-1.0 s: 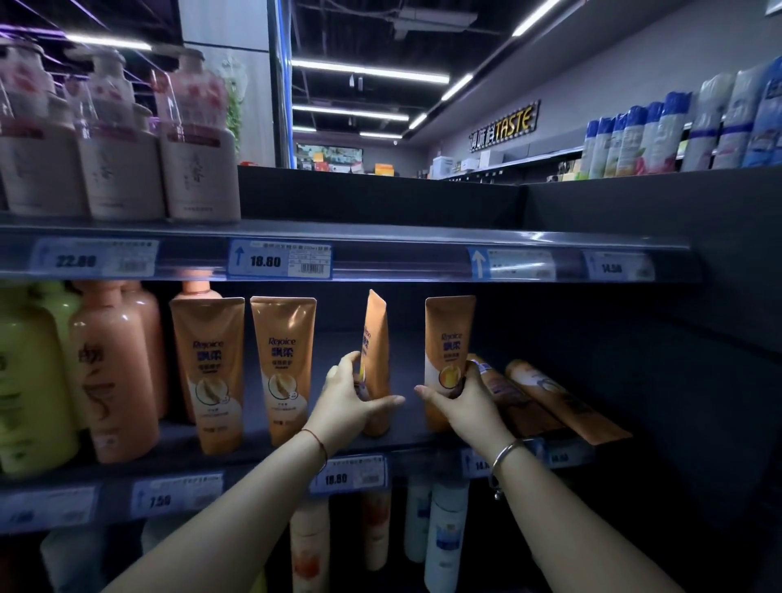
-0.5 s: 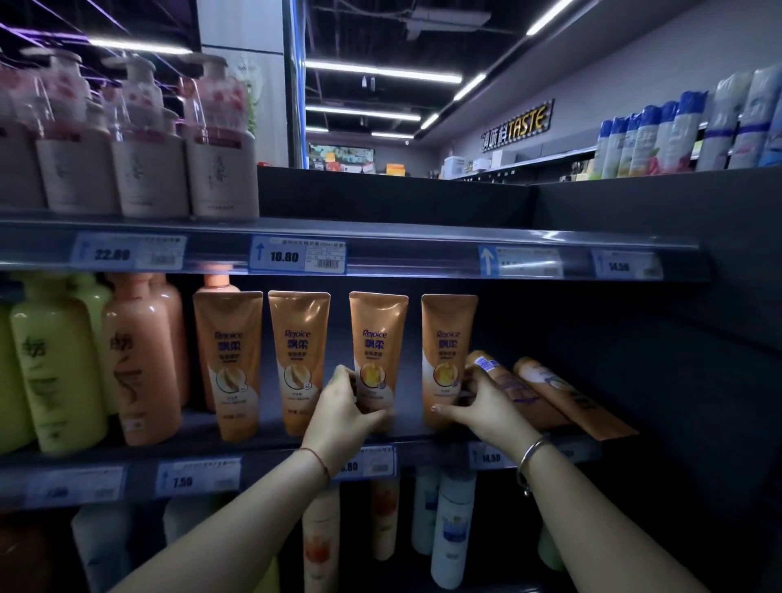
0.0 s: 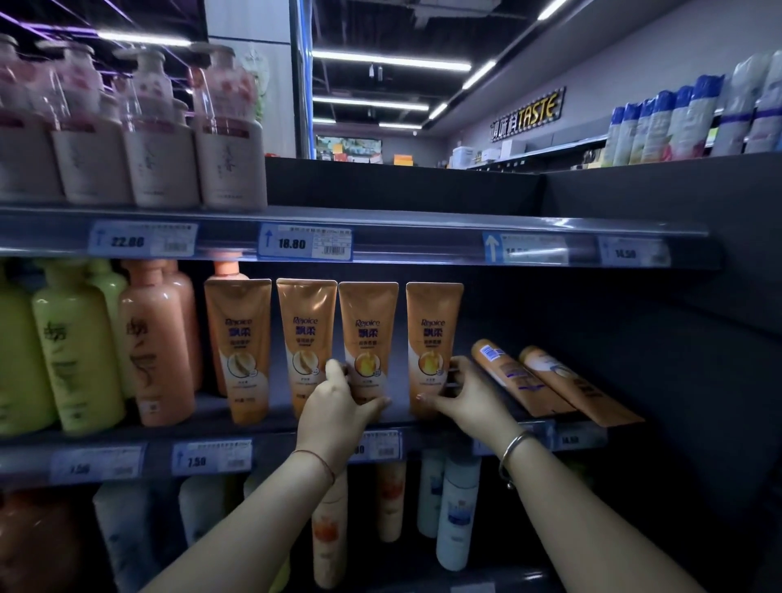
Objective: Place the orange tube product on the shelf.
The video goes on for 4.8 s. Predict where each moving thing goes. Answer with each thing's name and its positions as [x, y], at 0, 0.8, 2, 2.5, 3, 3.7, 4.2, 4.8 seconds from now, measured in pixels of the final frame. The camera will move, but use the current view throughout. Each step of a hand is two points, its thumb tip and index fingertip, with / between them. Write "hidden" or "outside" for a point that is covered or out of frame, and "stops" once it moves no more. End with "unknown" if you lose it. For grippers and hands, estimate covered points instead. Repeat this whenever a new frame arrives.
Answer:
orange Rejoice tube with yellow emblem: [519, 379] [519, 379] [527, 378] [532, 371] [533, 351] [503, 344] [497, 338] [489, 346]
orange Rejoice tube with pale emblem: [577, 386] [577, 386] [585, 387] [581, 381] [576, 353] [533, 348] stops
left hand: [391, 396]/[354, 378] [380, 417]/[338, 350] [545, 425]/[541, 392] [539, 399]/[537, 389] [525, 350]/[528, 347] [495, 303]/[488, 319] [520, 376]/[491, 326] [491, 383]/[465, 339]
right hand: [417, 400]/[435, 370] [422, 398]/[438, 361] [612, 437]/[611, 405] [602, 404]/[609, 398] [620, 345]/[643, 326] [541, 328]/[549, 317] [520, 387]/[534, 357] [532, 395]/[548, 353]

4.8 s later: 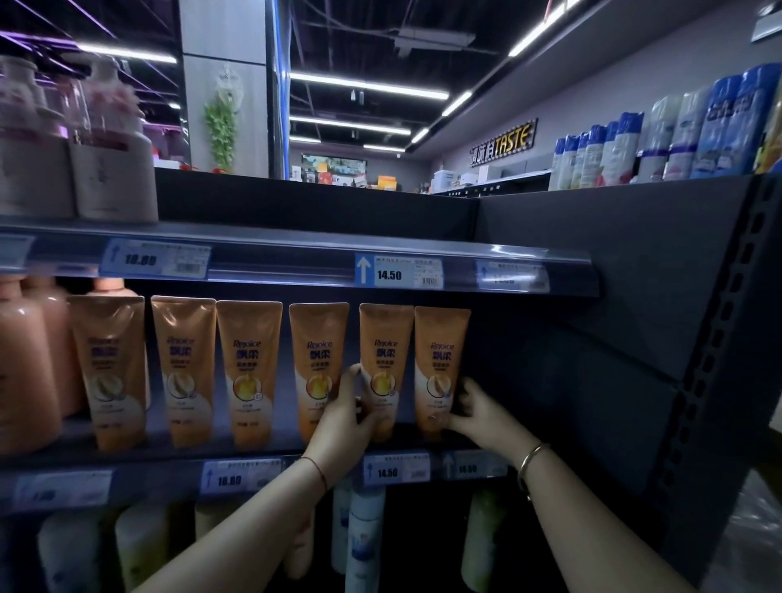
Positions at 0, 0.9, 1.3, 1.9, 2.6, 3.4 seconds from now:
left hand: [382, 408]/[361, 362] [382, 423]/[349, 362] [322, 427]/[296, 383] [331, 424]/[301, 372] [331, 425]/[301, 368] [264, 451]/[241, 399]
right hand: [427, 421]/[457, 376] [422, 426]/[451, 379] [423, 429]/[445, 381] [426, 433]/[449, 389] [426, 435]/[451, 388] [442, 438]/[460, 399]

